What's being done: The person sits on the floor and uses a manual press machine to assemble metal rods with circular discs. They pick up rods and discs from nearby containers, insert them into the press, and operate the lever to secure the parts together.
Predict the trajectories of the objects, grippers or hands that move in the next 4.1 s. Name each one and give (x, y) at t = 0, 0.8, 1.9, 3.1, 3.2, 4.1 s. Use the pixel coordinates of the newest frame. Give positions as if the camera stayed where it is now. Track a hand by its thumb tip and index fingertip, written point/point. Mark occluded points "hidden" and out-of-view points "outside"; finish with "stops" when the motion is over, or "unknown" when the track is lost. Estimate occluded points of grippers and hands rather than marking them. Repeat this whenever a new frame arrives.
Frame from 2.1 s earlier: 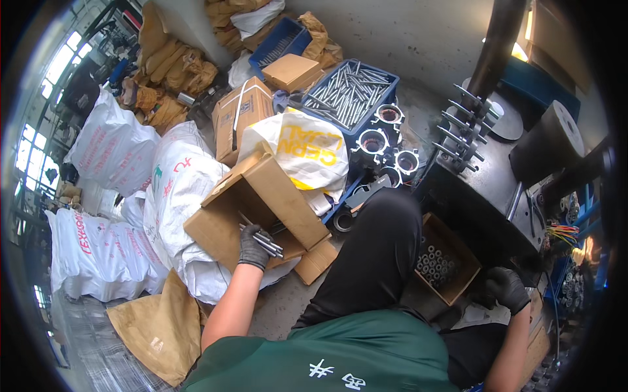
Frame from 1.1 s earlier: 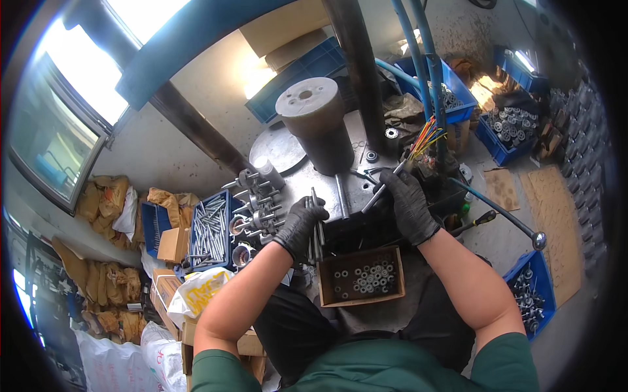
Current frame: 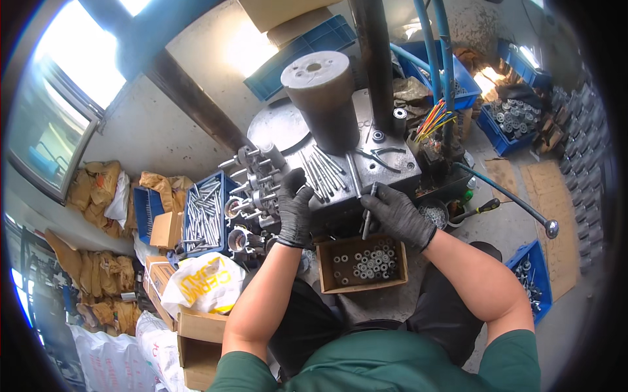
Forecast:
steel shaft rod: (369, 211) (329, 166) (348, 149) (345, 148) (344, 146) (341, 158)
left hand: (310, 190)/(301, 171) (325, 194)/(327, 176) (324, 183)/(329, 171) (321, 185)/(327, 173) (320, 185)/(326, 173) (325, 187)/(331, 171)
right hand: (362, 198)/(361, 198) (390, 275)/(390, 269) (361, 257)/(358, 251) (358, 257)/(356, 251) (358, 255)/(357, 249) (376, 273)/(373, 264)

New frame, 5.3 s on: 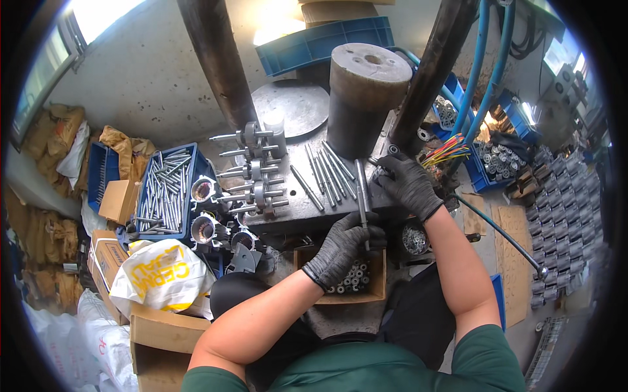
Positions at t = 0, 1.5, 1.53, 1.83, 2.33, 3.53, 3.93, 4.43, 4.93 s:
steel shaft rod: (363, 216) (385, 207) (386, 205) (450, 218) (475, 358) hidden hidden hidden hidden
left hand: (374, 228)/(376, 218) (389, 233)/(388, 225) (388, 234)/(388, 224) (381, 250)/(383, 239) (356, 289)/(364, 280) (324, 264)/(330, 260) (330, 273)/(334, 269) (336, 280)/(335, 271) (348, 288)/(349, 277)
right hand: (383, 178)/(381, 163) (388, 207)/(370, 205) (388, 208)/(370, 205) (451, 238)/(445, 224) (472, 363)/(474, 358) outside outside (438, 366)/(448, 360) (441, 372)/(445, 370)

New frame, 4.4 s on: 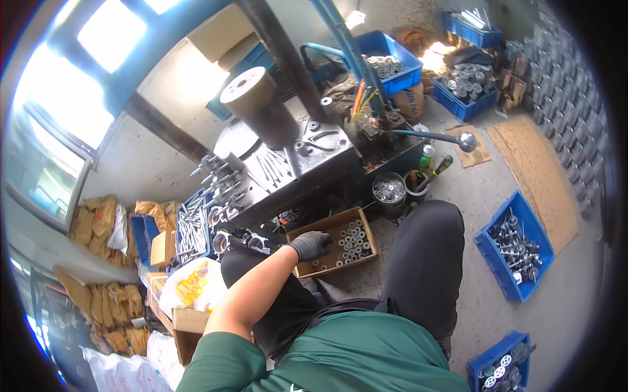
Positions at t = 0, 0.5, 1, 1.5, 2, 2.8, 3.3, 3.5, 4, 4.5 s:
steel shaft rod: hidden hidden hidden (368, 208) (332, 196) (331, 183) (327, 188) (317, 186) (237, 83) hidden
steel sleeve tube: (291, 163) (291, 163) (291, 163) (291, 163) (291, 163) (295, 158) (298, 159) (295, 150) (202, 84) (222, 50)
perforated metal rotor disc: hidden hidden (517, 356) (339, 166) (263, 108) (256, 72) stops
press lever with ball knob: (430, 134) (430, 134) (430, 134) (430, 134) (430, 134) (430, 134) (430, 134) (421, 132) (398, 78) (406, 88)
small metal spacer ring: hidden hidden hidden hidden (333, 198) (330, 180) (326, 185) (316, 185) hidden hidden
left hand: (332, 247)/(333, 240) (343, 250)/(344, 241) (352, 243)/(355, 235) (355, 216)/(361, 197) (341, 206)/(346, 197) (337, 188)/(337, 183) (332, 194)/(330, 184) (321, 194)/(315, 177) (242, 80)/(229, 76) (252, 67)/(244, 58)
right hand: (483, 319)/(494, 310) (489, 326)/(497, 324) (526, 339)/(524, 333) (348, 189)/(351, 148) (268, 120)/(274, 95) (260, 79)/(266, 67) (346, 95)/(360, 85) (442, 140)/(445, 132) (390, 38)/(392, 29) (372, 29)/(381, 15)

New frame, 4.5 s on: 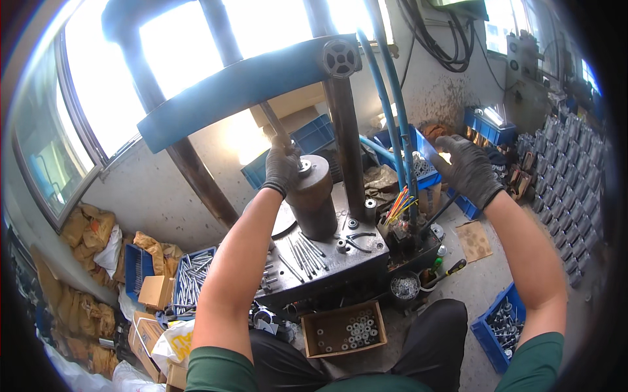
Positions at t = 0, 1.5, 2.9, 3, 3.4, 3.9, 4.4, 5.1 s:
steel sleeve tube: (274, 122) (294, 119) (298, 128) (297, 128) (298, 129) (301, 128) (305, 124) (329, 254)
perforated metal rotor disc: (303, 165) (303, 165) (303, 165) (303, 165) (303, 165) (303, 165) (314, 164) (353, 289)
press lever with ball knob: (444, 208) (457, 261) (457, 262) (456, 260) (456, 257) (453, 252) (451, 206) (454, 220)
left hand: (302, 152)/(295, 140) (308, 151)/(301, 146) (302, 155)/(308, 145) (302, 155)/(308, 145) (302, 155)/(309, 147) (305, 154)/(311, 146) (313, 158)/(311, 145) (347, 267)/(355, 271)
right hand: (436, 157)/(443, 141) (473, 300)/(470, 295) (473, 309)/(477, 307) (473, 302)/(472, 297) (476, 296)/(471, 291) (481, 274)/(475, 268) (442, 145)/(441, 119) (451, 181)/(461, 168)

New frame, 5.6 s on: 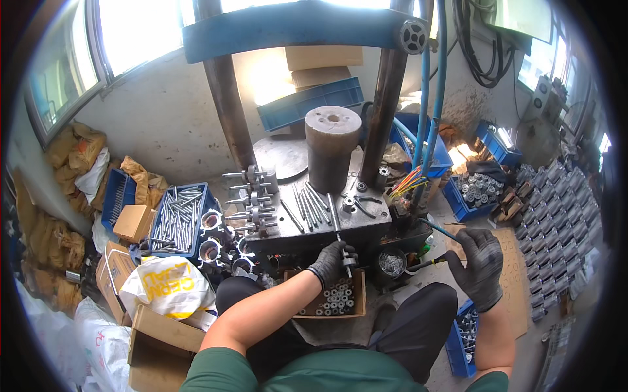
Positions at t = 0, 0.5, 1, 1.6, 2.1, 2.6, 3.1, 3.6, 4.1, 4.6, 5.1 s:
steel shaft rod: (345, 257) (342, 294) (333, 323) (340, 360) (373, 261) (387, 243) (390, 245) (358, 249) (340, 246) (313, 247) (313, 242)
perforated metal rotor disc: (348, 261) (350, 295) (342, 322) (367, 291) (388, 262) (386, 262) (386, 260) (361, 264) (340, 262) (310, 262) (307, 254)
press lever with ball knob: (444, 231) (464, 240) stops
flat metal file: (429, 263) (429, 263) (429, 263) (429, 263) (429, 263) (429, 263) (429, 263) (429, 263) (437, 261) (437, 265) (344, 228)
left hand: (346, 243)/(349, 249) (332, 289)/(327, 264) (344, 332)/(340, 310) (352, 367)/(347, 349) (304, 266)/(311, 265) (333, 227)/(332, 220) (362, 225)/(365, 219) (367, 257)/(368, 255) (344, 260)/(349, 254) (315, 263)/(314, 256) (314, 255)/(311, 247)
right hand: (450, 256)/(457, 235) (343, 312)/(337, 292) (342, 338)/(341, 305) (356, 360)/(365, 339) (381, 273)/(377, 251) (387, 250)/(385, 254) (393, 250)/(389, 257) (399, 249)/(399, 242) (420, 253)/(420, 247) (450, 268)/(453, 268) (368, 263)/(367, 265)

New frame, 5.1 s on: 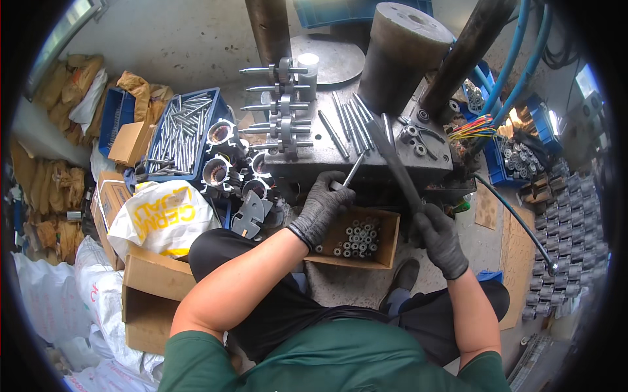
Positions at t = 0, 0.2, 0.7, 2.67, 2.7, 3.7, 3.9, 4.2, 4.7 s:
flat metal file: (394, 164) (368, 171) (351, 157) (352, 164) (352, 163) (349, 164) (358, 156) (353, 156) (349, 166)
left hand: (350, 192)/(345, 179) (351, 191)/(341, 176) (348, 185)/(343, 176) (335, 168)/(346, 175) (337, 168)/(346, 176) (332, 163)/(346, 172) (332, 165)/(344, 173) (325, 160)/(344, 174) (325, 160)/(342, 170)
right hand: (418, 217)/(415, 218) (389, 210)/(391, 208) (373, 196)/(377, 197) (378, 197)/(382, 200) stops

